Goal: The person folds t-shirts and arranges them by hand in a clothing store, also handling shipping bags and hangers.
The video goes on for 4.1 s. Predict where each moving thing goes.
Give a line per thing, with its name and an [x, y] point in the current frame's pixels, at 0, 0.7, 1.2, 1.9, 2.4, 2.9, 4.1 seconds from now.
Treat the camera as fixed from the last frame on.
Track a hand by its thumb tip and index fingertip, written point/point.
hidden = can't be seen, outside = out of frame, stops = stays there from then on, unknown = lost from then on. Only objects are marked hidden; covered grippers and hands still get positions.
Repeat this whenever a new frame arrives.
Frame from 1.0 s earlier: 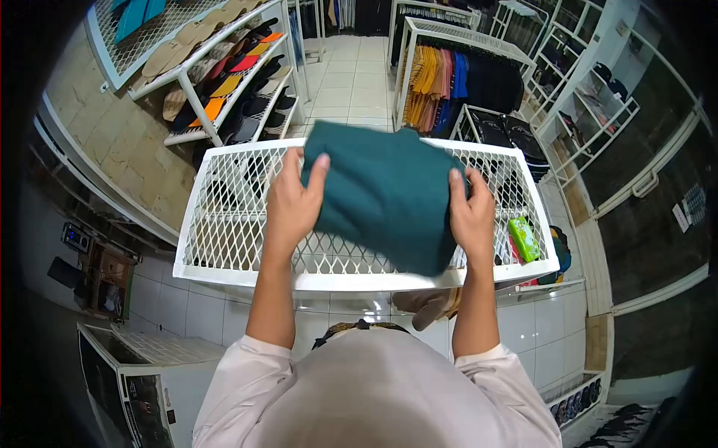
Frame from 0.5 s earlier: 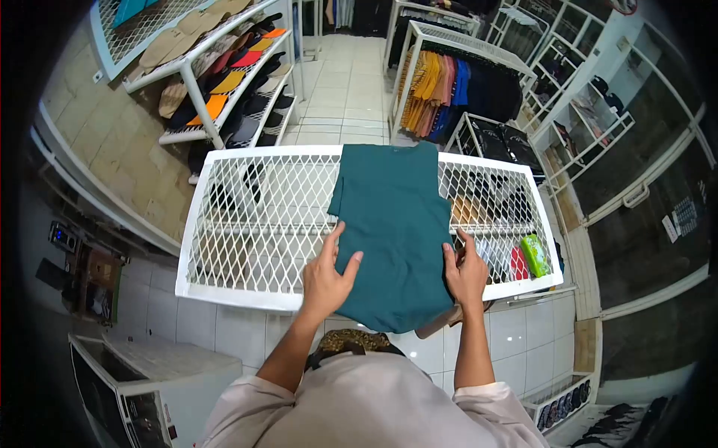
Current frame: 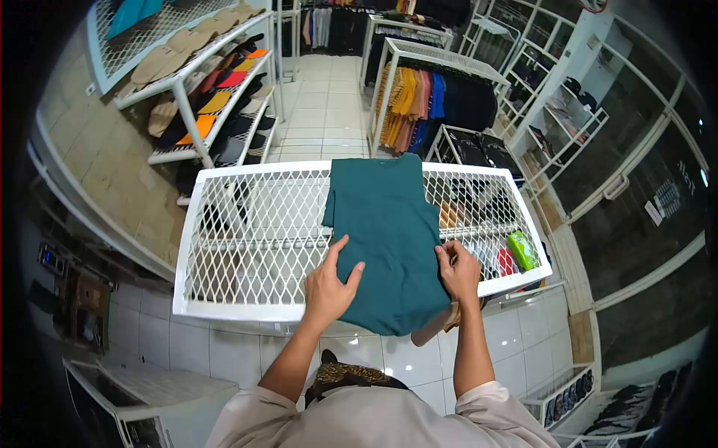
dark green t-shirt with lime logo: [384, 241] [392, 282] [398, 274] [396, 254] [365, 244] [368, 237] [409, 239]
left hand: [360, 265]/[344, 237] [355, 324]/[328, 299] [375, 309]/[359, 292] [409, 176]/[402, 173] [332, 166]/[338, 168] [343, 165]/[346, 168] [350, 263]/[329, 274]
right hand: [439, 247]/[445, 250] [442, 302]/[450, 285] [437, 307]/[449, 298] [422, 312]/[432, 316] [402, 250]/[405, 243] [401, 195]/[410, 197] [460, 280]/[463, 289]

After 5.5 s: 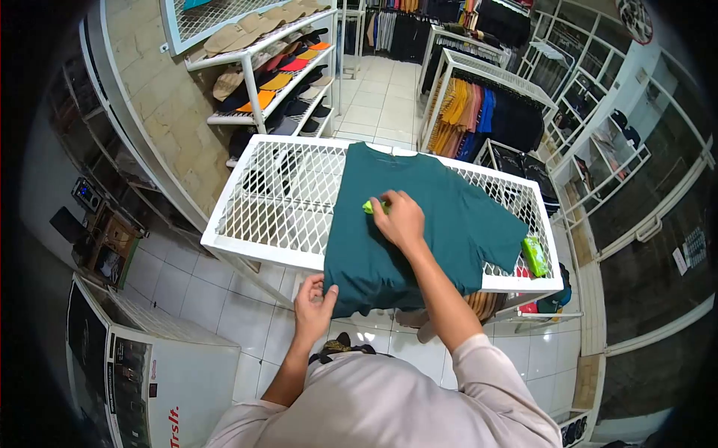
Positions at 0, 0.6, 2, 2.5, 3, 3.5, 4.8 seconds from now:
dark green t-shirt with lime logo: [409, 235] [431, 227] [390, 222] [387, 229] [395, 239] [388, 245] [378, 221]
left hand: [335, 289]/[327, 277] [360, 288]/[357, 265] [307, 101]/[297, 100] [326, 247]/[312, 254] [318, 270]/[314, 279] [284, 254]/[293, 250] [310, 141]/[311, 149]
right hand: [376, 200]/[385, 200] [384, 146]/[386, 154] [470, 196]/[478, 194] [474, 220]/[481, 215] [474, 281]/[486, 284] [493, 258]/[494, 256] [467, 171]/[485, 166]

